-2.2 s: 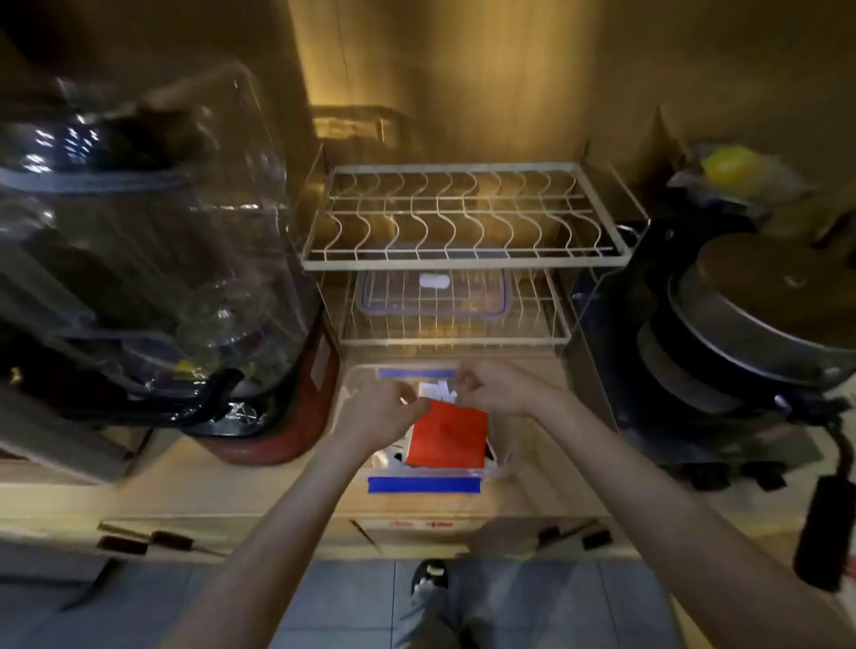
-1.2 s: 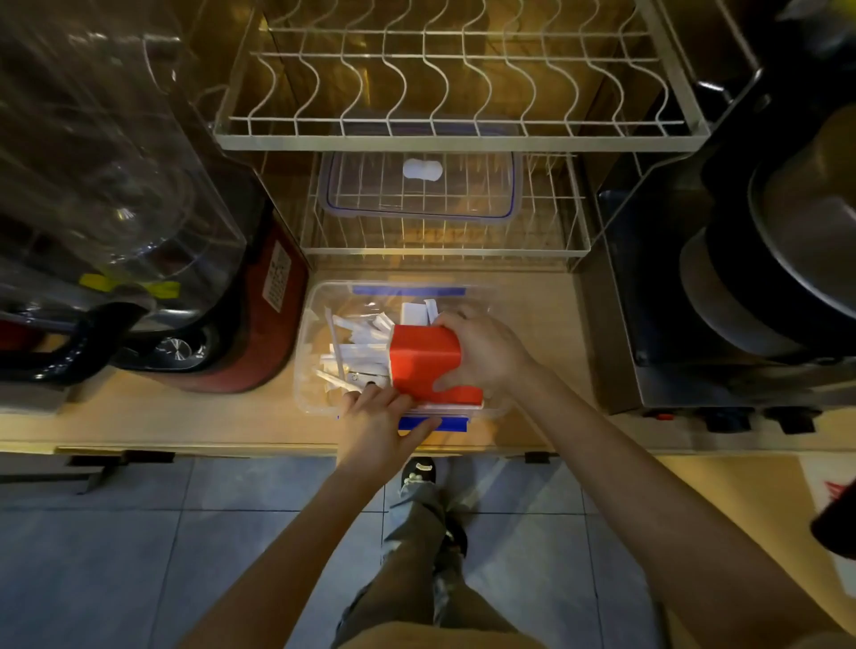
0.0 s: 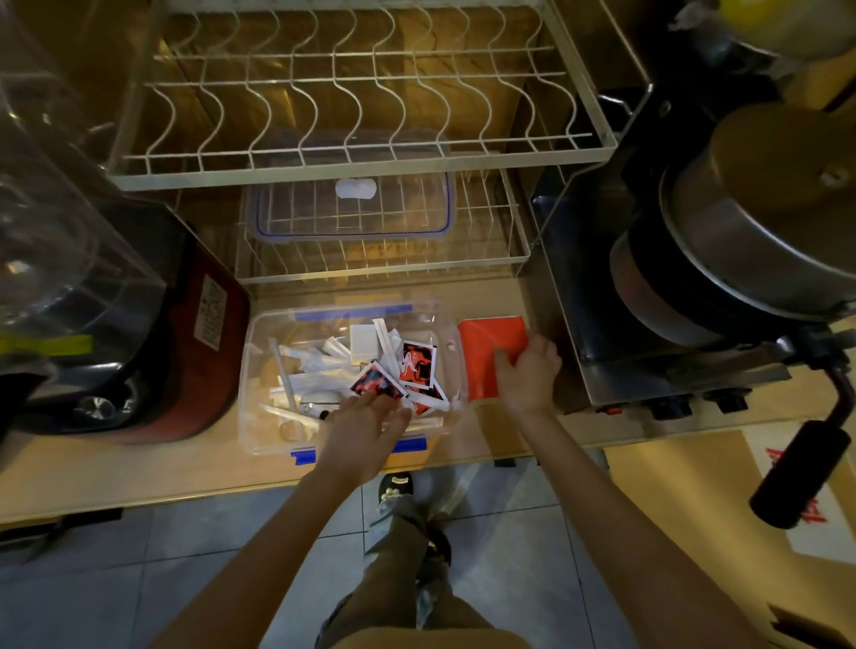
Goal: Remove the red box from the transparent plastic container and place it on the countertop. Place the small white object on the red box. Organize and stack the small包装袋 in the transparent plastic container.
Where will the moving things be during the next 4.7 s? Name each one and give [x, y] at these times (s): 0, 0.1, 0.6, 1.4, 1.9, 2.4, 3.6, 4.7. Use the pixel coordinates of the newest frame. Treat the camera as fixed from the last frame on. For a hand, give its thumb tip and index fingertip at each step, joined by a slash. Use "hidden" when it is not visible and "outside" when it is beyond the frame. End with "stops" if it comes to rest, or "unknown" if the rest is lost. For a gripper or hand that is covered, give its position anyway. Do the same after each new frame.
white charger plug: [364, 340] [364, 340] [364, 340] [403, 306] [520, 333] [504, 326] stops
white earbud case: hidden hidden hidden [348, 334] [488, 350] [492, 353] [484, 360] [484, 360]
stack of red and black sachets: [404, 372] [404, 372] [404, 372] [404, 372] [404, 372] [404, 372] [387, 389] [367, 361]
left hand: [407, 402]/[399, 410] [397, 394]/[408, 409] [337, 401]/[324, 380] [361, 349]/[352, 330] [500, 354]/[496, 339] [511, 353]/[503, 346] [376, 393]/[370, 373] [345, 366]/[353, 353]
right hand: [500, 348]/[527, 334] [478, 335]/[501, 311] [345, 344]/[373, 326] [399, 315]/[412, 303] [512, 343]/[534, 323] [511, 336]/[506, 312] [406, 380]/[411, 326] [378, 353]/[384, 333]

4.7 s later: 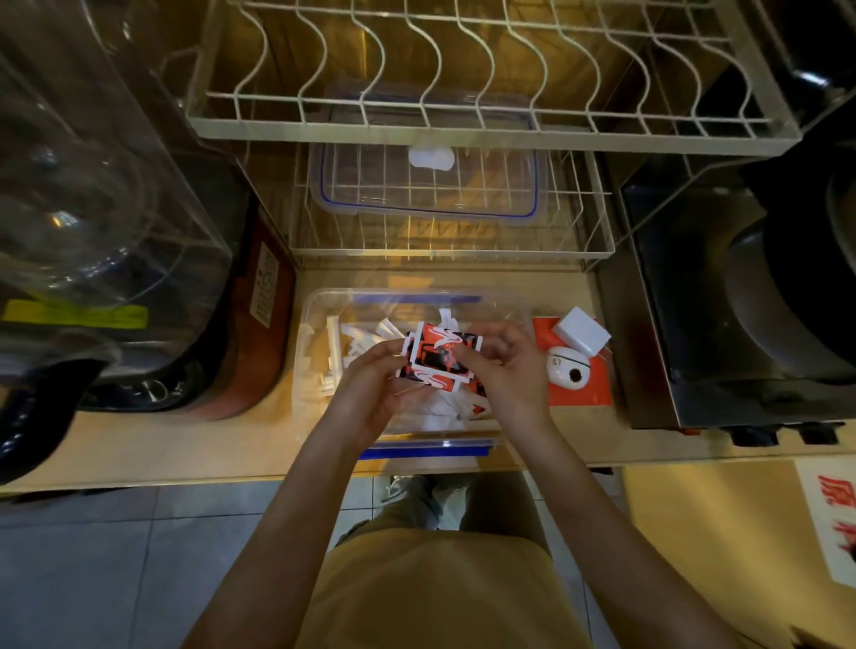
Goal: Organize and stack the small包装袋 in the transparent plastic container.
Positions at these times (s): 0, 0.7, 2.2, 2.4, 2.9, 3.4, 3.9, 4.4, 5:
stack of red and black sachets: [439, 357] [412, 368] [428, 370] [436, 373] [529, 337] [542, 338] [535, 338] [521, 350] [526, 347]
bunch of long white stick packets: [370, 359] [370, 359] [370, 359] [370, 359] [370, 359] [370, 359] [401, 366] [390, 370] [385, 364]
left hand: [412, 360]/[423, 347] [409, 364]/[404, 320] [407, 349]/[427, 329] [429, 359]/[437, 319] [470, 347]/[473, 330] [500, 401]/[497, 408] [446, 336]/[449, 329] [432, 345]/[432, 329] [487, 386]/[493, 374]
right hand: [452, 350]/[464, 330] [479, 377]/[478, 347] [431, 358]/[430, 341] [438, 362]/[439, 337] [532, 340]/[526, 325] [544, 335]/[538, 316] [539, 336]/[526, 317] [529, 339]/[518, 331] [533, 338]/[526, 332]

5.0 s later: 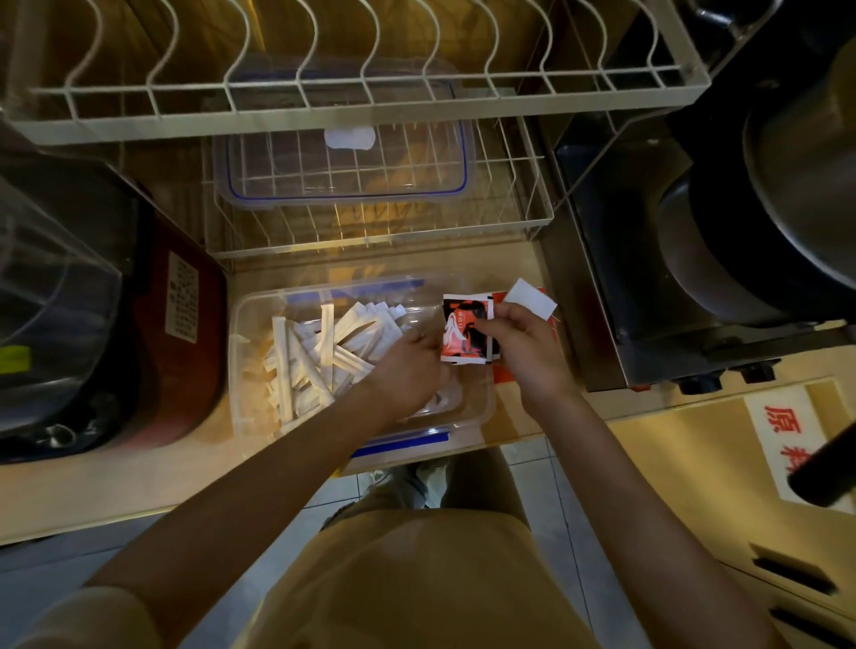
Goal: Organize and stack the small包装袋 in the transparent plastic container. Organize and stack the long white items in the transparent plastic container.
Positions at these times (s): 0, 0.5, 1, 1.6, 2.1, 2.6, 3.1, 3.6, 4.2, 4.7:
stack of red and black sachets: [468, 329] [472, 322] [444, 338] [435, 384] [445, 384] [422, 379] stops
bunch of long white stick packets: [332, 363] [348, 363] [333, 364] [333, 364] [333, 364] [333, 364] [336, 369] [353, 365] stops
left hand: [439, 371]/[446, 358] [370, 342]/[383, 332] [414, 333]/[422, 306] [434, 365]/[442, 352] [433, 367]/[434, 347] [400, 368]/[409, 360] [315, 397]/[289, 353] [295, 379]/[284, 345] [319, 358]/[327, 352] [313, 370]/[337, 357]
right hand: [477, 319]/[469, 313] [479, 318]/[468, 309] [459, 332]/[450, 319] [475, 340]/[478, 329] [474, 346]/[478, 326] [451, 328]/[454, 306] [350, 358]/[346, 341] [400, 326]/[395, 323] [406, 336]/[398, 332] [405, 335]/[399, 330]

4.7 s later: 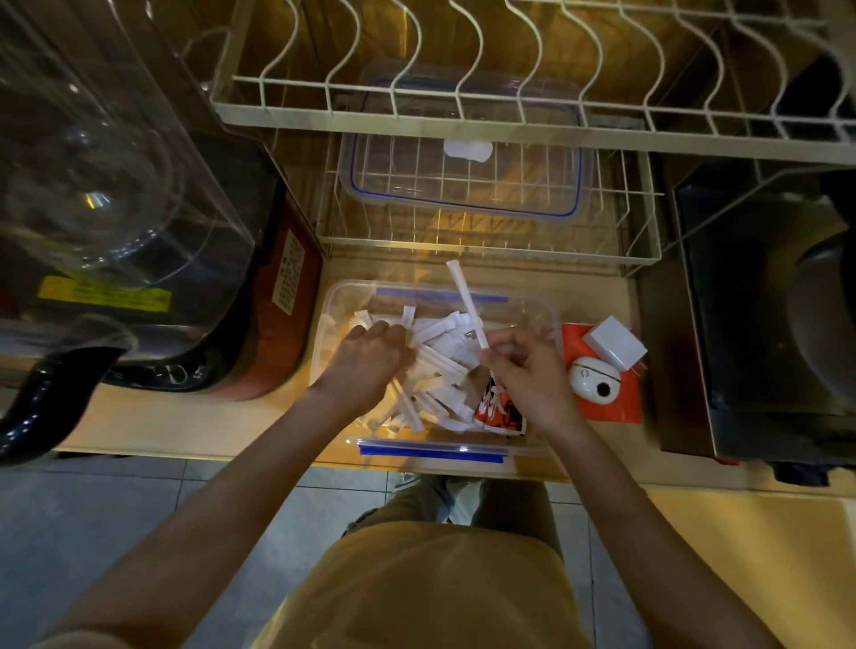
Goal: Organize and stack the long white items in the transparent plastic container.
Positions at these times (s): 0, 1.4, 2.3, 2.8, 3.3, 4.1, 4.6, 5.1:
bunch of long white stick packets: [421, 371] [419, 370] [429, 363] [427, 352] [426, 343] [463, 350] [444, 325] [452, 319]
left hand: [386, 363]/[409, 355] [392, 354]/[398, 339] [419, 428]/[421, 312] [426, 385]/[421, 318] [417, 347]/[419, 324] [488, 386]/[485, 364] [473, 351]/[472, 329] [475, 350]/[471, 324]
right hand: [483, 349]/[478, 343] [435, 358]/[427, 356] [431, 425]/[416, 423] [429, 421]/[406, 401] [456, 395]/[437, 384] [416, 367]/[423, 321] [406, 340]/[435, 288] [410, 331]/[450, 268]

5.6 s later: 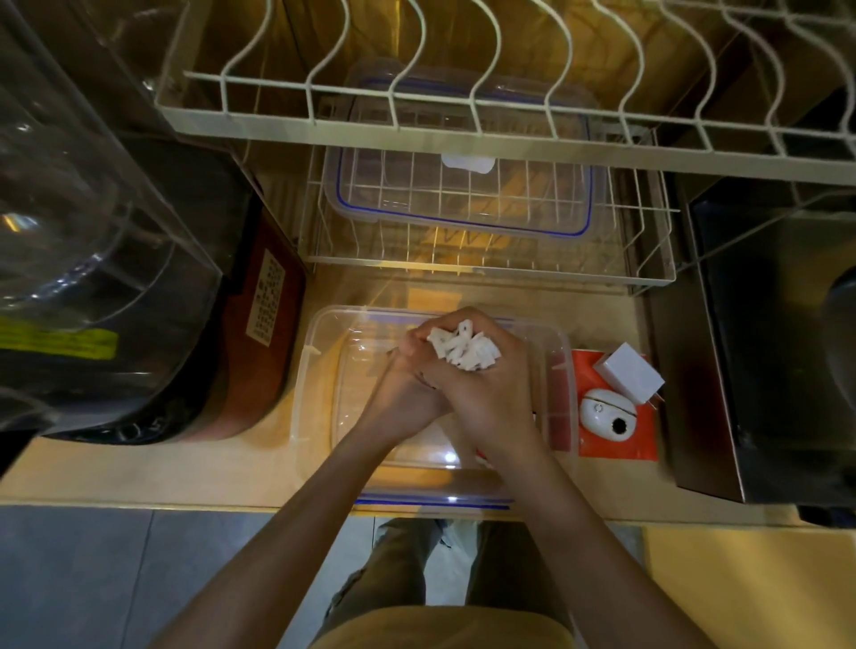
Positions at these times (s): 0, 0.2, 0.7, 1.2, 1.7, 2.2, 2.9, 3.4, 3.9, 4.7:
bunch of long white stick packets: [461, 351] [459, 347] [444, 359] [445, 360] [455, 361] [419, 435] [419, 452] [418, 442] [419, 453] [411, 442]
left hand: [484, 378]/[479, 351] [482, 379]/[482, 348] [471, 376]/[472, 359] [463, 387]/[466, 357] [449, 391]/[453, 359] [415, 445]/[427, 408] [416, 435]/[405, 418] [420, 434]/[406, 396] [395, 432]/[401, 438] [400, 430]/[398, 395]
right hand: [405, 359]/[420, 345] [401, 367]/[419, 311] [412, 371]/[413, 333] [409, 367]/[409, 338] [447, 352]/[483, 273] [428, 436]/[418, 401] [502, 363]/[470, 389] [462, 359]/[448, 401] [460, 397]/[440, 406] [432, 410]/[414, 394]

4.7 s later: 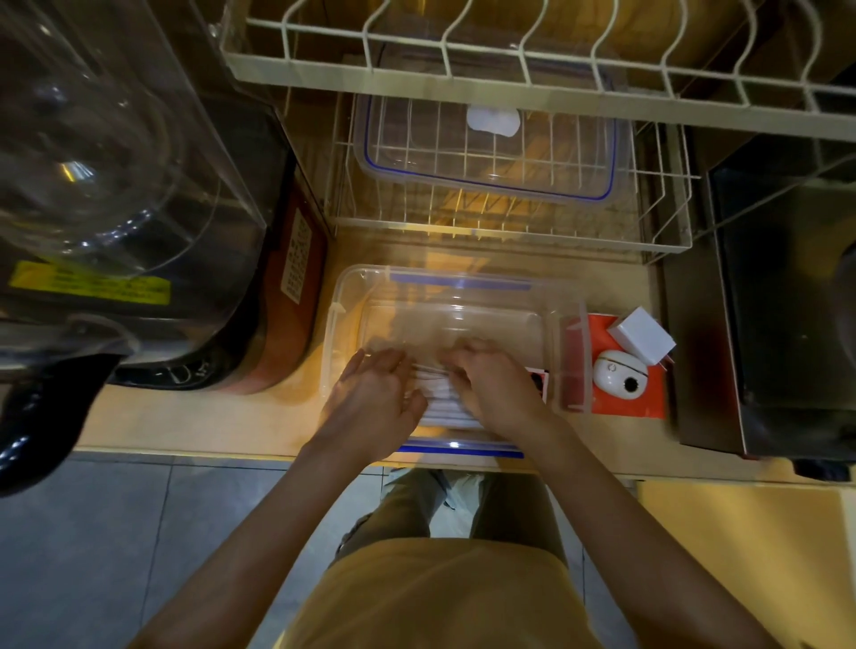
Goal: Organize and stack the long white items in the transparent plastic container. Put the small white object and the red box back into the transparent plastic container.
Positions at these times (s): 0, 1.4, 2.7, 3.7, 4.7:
white charger plug: [642, 336] [642, 336] [642, 336] [654, 338] [548, 283]
white earbud case: [619, 375] [619, 375] [619, 375] [626, 381] [644, 316]
bunch of long white stick packets: [435, 396] [441, 408] [456, 429] [516, 441] [516, 441]
left hand: [425, 385]/[420, 355] [424, 388]/[417, 365] [421, 396]/[417, 377] [680, 367]/[637, 313] [573, 322]/[545, 264]
right hand: [452, 370]/[434, 355] [472, 386]/[449, 359] [483, 364]/[483, 386] [603, 366]/[646, 372] [621, 324]/[665, 320]

